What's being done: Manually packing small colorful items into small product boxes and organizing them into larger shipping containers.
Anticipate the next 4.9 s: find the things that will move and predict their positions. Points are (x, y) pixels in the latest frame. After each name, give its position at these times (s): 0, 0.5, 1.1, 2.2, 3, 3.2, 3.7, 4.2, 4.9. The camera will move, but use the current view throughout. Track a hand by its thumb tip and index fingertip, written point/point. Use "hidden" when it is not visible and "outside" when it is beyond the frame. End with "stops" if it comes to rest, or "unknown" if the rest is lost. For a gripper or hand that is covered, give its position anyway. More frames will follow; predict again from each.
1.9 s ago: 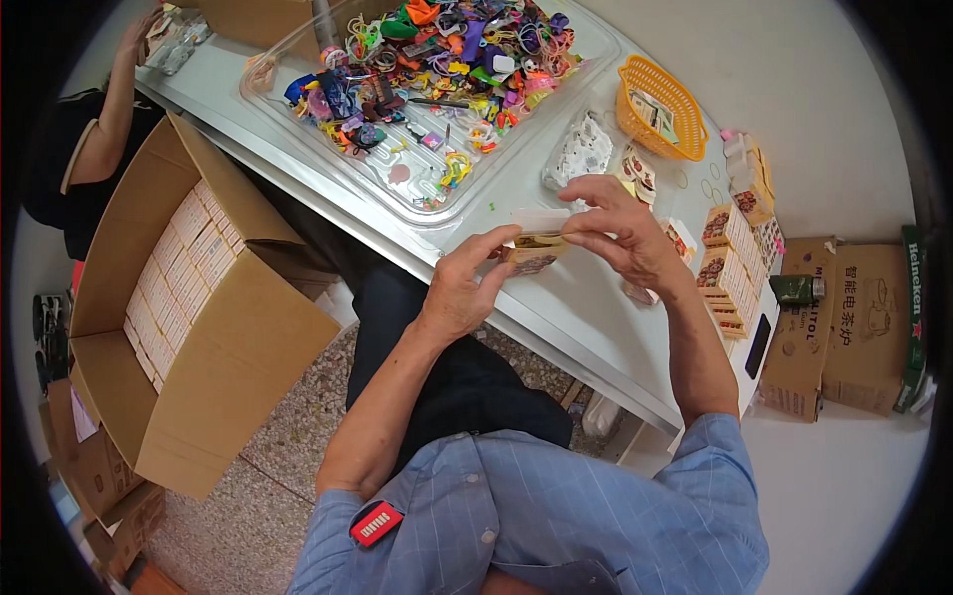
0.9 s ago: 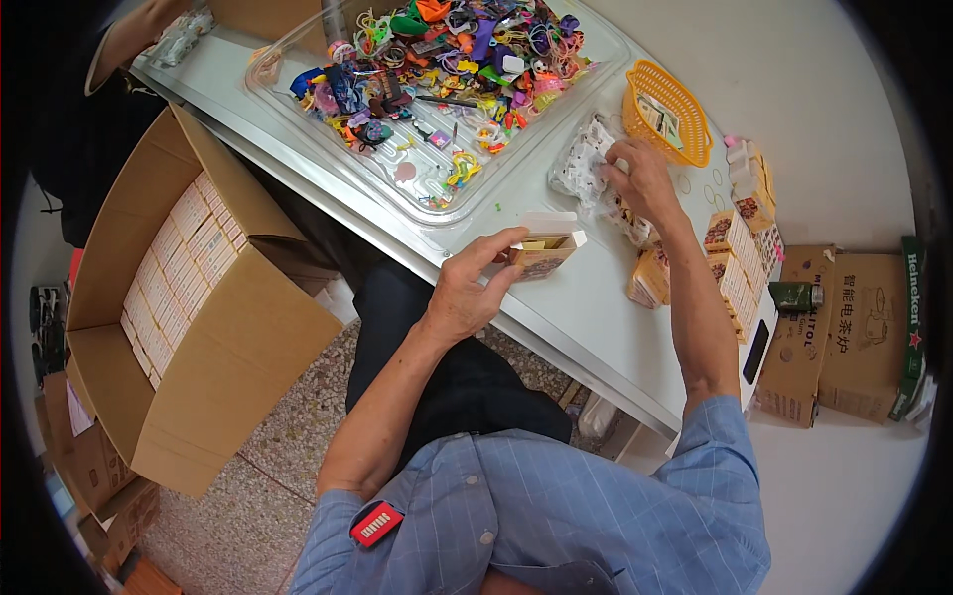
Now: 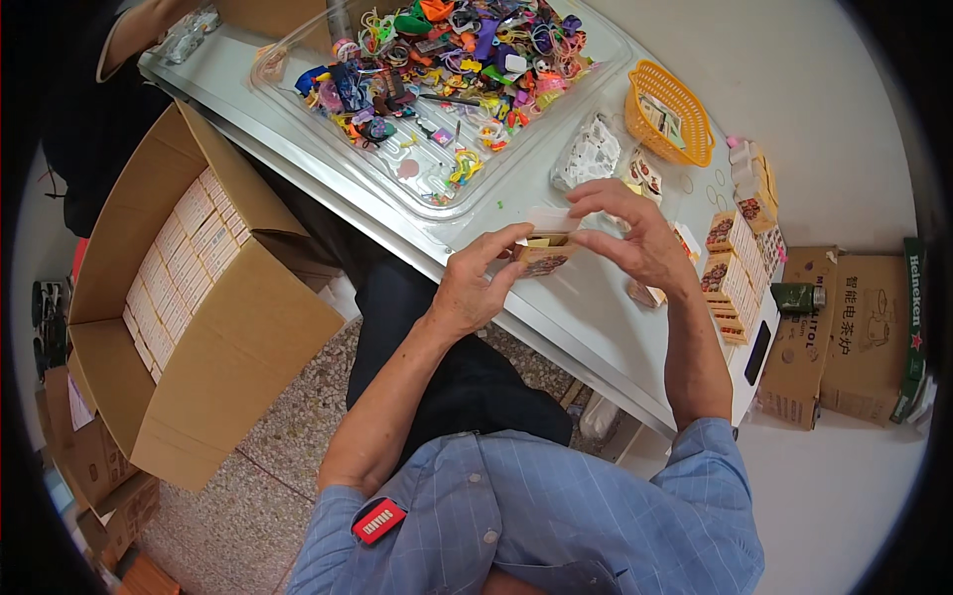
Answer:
small orange printed product box: (543, 251) (551, 255) (558, 253) (548, 247) (535, 257) (524, 272) (525, 275) stops
left hand: (519, 269)/(527, 227) (522, 272)/(533, 233) (529, 280)/(541, 244) (511, 264)/(536, 230) (517, 256)/(528, 237) (520, 255)/(531, 242) (522, 263)/(530, 248) (531, 248)/(536, 242) (524, 259)/(533, 253)
right hand: (577, 244)/(573, 222) (617, 202)/(610, 200) (455, 143)/(448, 134) (579, 234)/(565, 231) (552, 265)/(550, 243) (549, 277)/(549, 254) (549, 278)/(551, 256) (559, 271)/(554, 257) (545, 285)/(550, 262)

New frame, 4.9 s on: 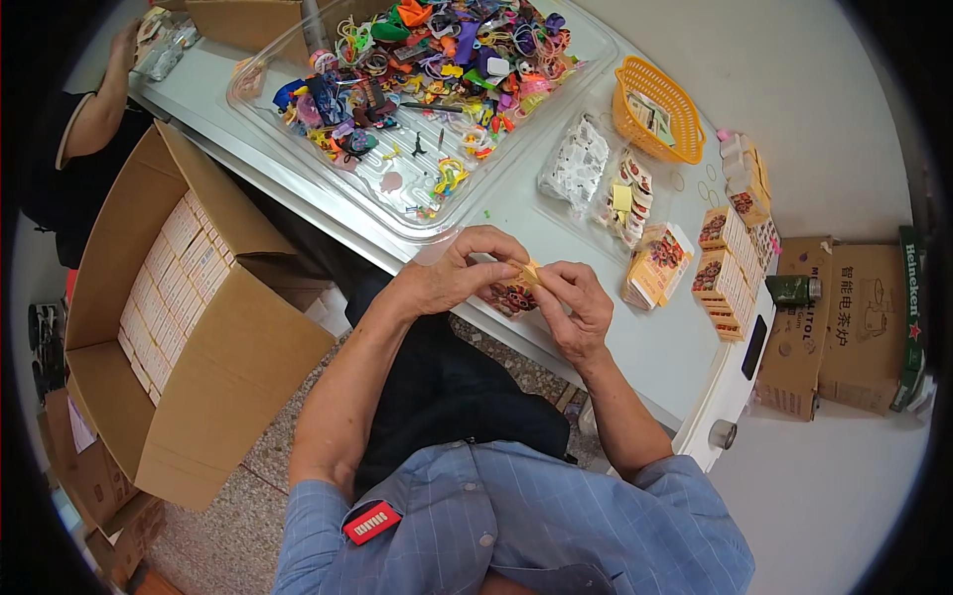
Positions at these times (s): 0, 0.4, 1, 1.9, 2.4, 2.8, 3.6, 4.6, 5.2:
small orange printed product box: (511, 290) (522, 280) (718, 278) (703, 273) stops
small orange printed product box: (660, 263) (660, 263) (660, 263) (658, 263) (660, 278) (594, 351) (475, 356) (438, 435) (444, 441)
left hand: (512, 269)/(521, 262) (512, 271)/(518, 253) (520, 283)/(521, 261) (520, 288)/(521, 266) (526, 291)/(526, 267) (588, 342)/(593, 338) (493, 354)/(476, 317) (418, 432)/(417, 417) (426, 433)/(426, 419)
right hand: (536, 294)/(539, 271) (531, 293)/(549, 252) (725, 278)/(730, 290) (642, 278)/(687, 225) (672, 279)/(691, 246) (607, 333)/(616, 315) (490, 372)/(471, 368) (449, 420)/(444, 404) (455, 422)/(446, 416)

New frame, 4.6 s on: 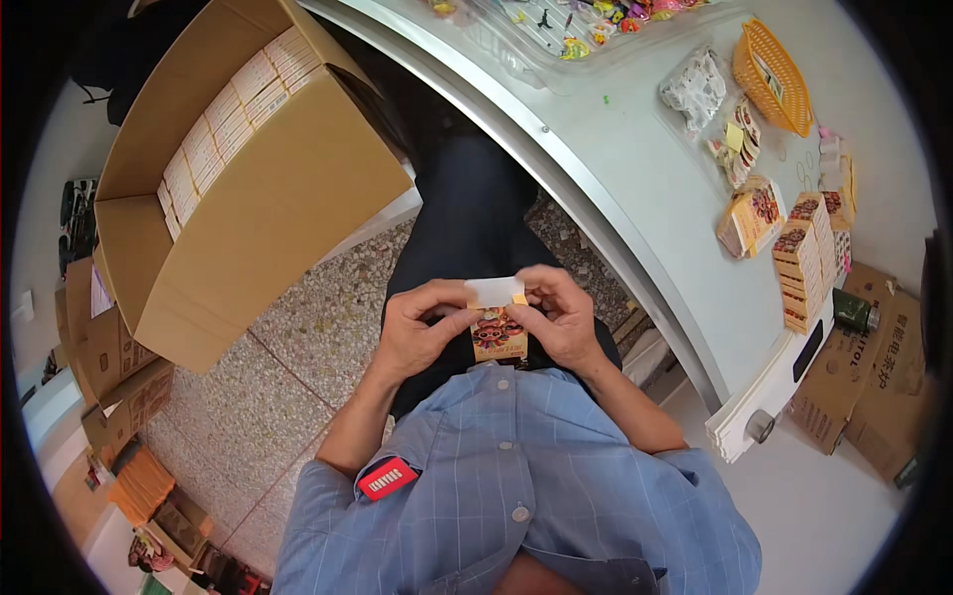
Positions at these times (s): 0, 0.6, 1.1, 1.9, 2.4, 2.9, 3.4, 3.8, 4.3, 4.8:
small orange printed product box: (497, 323) (504, 332) (504, 333) (491, 277) (489, 260) (514, 251) (511, 247) (511, 247) (513, 244) (516, 263)
tan printed card with purple edge: hidden hidden hidden hidden hidden hidden hidden (769, 87) (788, 87) (591, 202)
left hand: (474, 315)/(477, 298) (484, 317)/(488, 301) (486, 331)/(492, 312) (472, 285)/(462, 234) (479, 263)/(470, 231) (495, 240)/(489, 205) (492, 239)/(486, 203) (493, 239)/(487, 204) (497, 234)/(491, 198) (496, 262)/(501, 217)
right hand: (513, 309)/(513, 288) (521, 311)/(512, 303) (523, 330)/(516, 309) (547, 309)/(539, 288) (528, 263)/(539, 247) (771, 82)/(783, 60) (761, 92)/(769, 75) (765, 79)/(771, 84) (813, 86)/(808, 85) (631, 191)/(618, 186)

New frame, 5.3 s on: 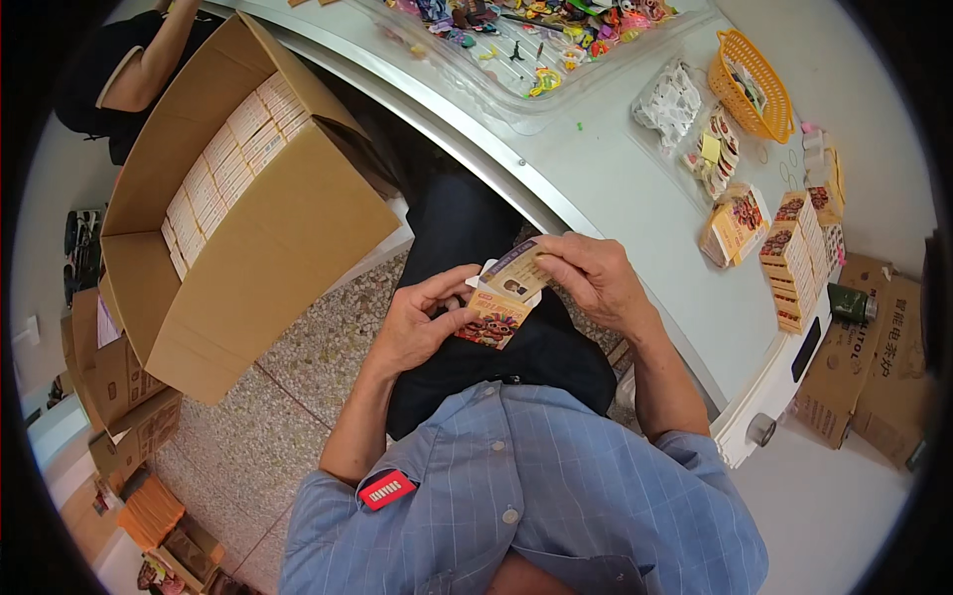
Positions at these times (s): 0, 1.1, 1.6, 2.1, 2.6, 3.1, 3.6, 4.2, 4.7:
small orange printed product box: (494, 315) (491, 280) (495, 276) (526, 255) (620, 184) (627, 201) (626, 197) (620, 194) (617, 188)
tan printed card with purple edge: (517, 275) (492, 256) hidden hidden hidden hidden hidden hidden hidden
small pale yellow packet: hidden hidden hidden (725, 145) (736, 143) (655, 183) hidden hidden hidden
left hand: (475, 316)/(477, 271) (469, 286)/(460, 243) (474, 279)/(468, 238) (498, 260)/(491, 210) (602, 182)/(602, 139) (605, 202)/(614, 156) (602, 200)/(609, 153) (599, 197)/(605, 149) (598, 191)/(600, 145)
right hand: (541, 265)/(532, 245) (676, 141)/(677, 130) (721, 139)/(723, 125) (725, 151)/(724, 148) (750, 143)/(745, 138) (672, 179)/(667, 178) (686, 132)/(686, 113) (684, 116)/(690, 125) (695, 119)/(691, 125)

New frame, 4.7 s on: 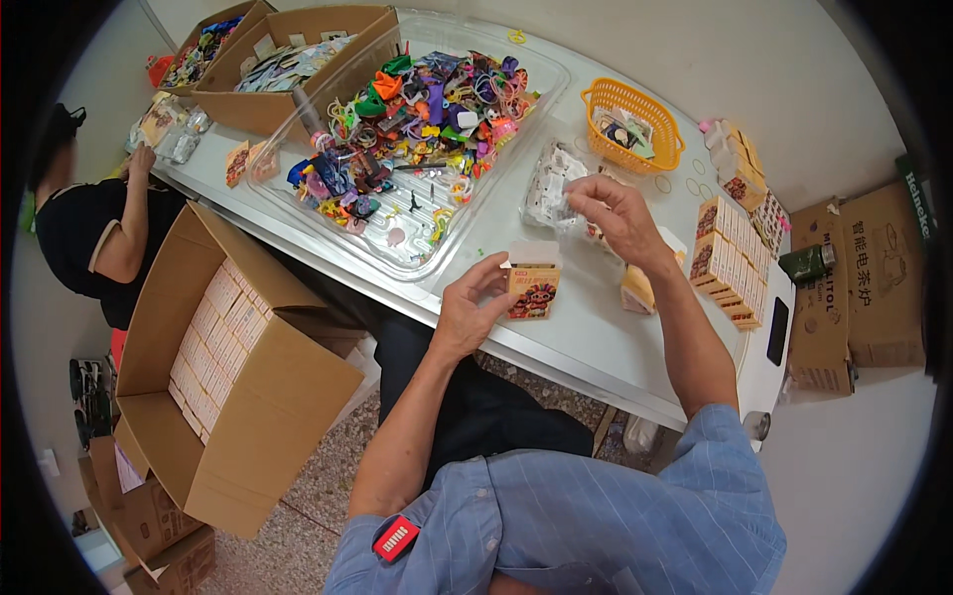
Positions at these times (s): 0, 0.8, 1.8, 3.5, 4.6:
small plastic trinket: hidden (460, 120) (525, 256) hidden hidden
right hand: (574, 203)/(574, 209) (466, 156)/(466, 148) (546, 256)/(533, 235) (465, 194)/(471, 184) (561, 271)/(561, 262)

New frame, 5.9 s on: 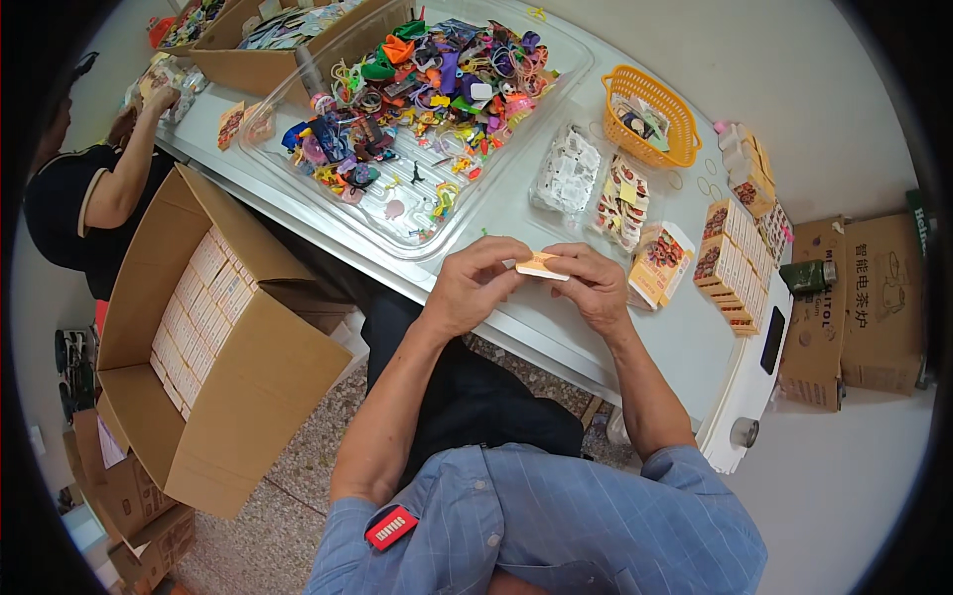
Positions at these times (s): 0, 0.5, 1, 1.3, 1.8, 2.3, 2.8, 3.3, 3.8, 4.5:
small orange printed product box: (542, 269) (534, 264) (532, 282) (534, 300) (536, 312) (537, 314) (539, 314) (541, 310) (540, 310) (734, 364)
left hand: (517, 275)/(527, 258) (517, 266)/(525, 249) (530, 265)/(533, 259) (531, 275)/(532, 271) (541, 292)/(543, 284) (539, 292)/(544, 287) (534, 294)/(547, 281) (530, 299)/(539, 288) (528, 301)/(536, 280) (524, 289)/(522, 264)
right hand: (554, 283)/(546, 261) (551, 272)/(546, 251) (557, 272)/(549, 260) (558, 283)/(550, 275) (567, 299)/(561, 292) (567, 300)/(561, 295) (568, 308)/(561, 294) (555, 324)/(567, 283) (547, 324)/(569, 279) (739, 358)/(749, 365)

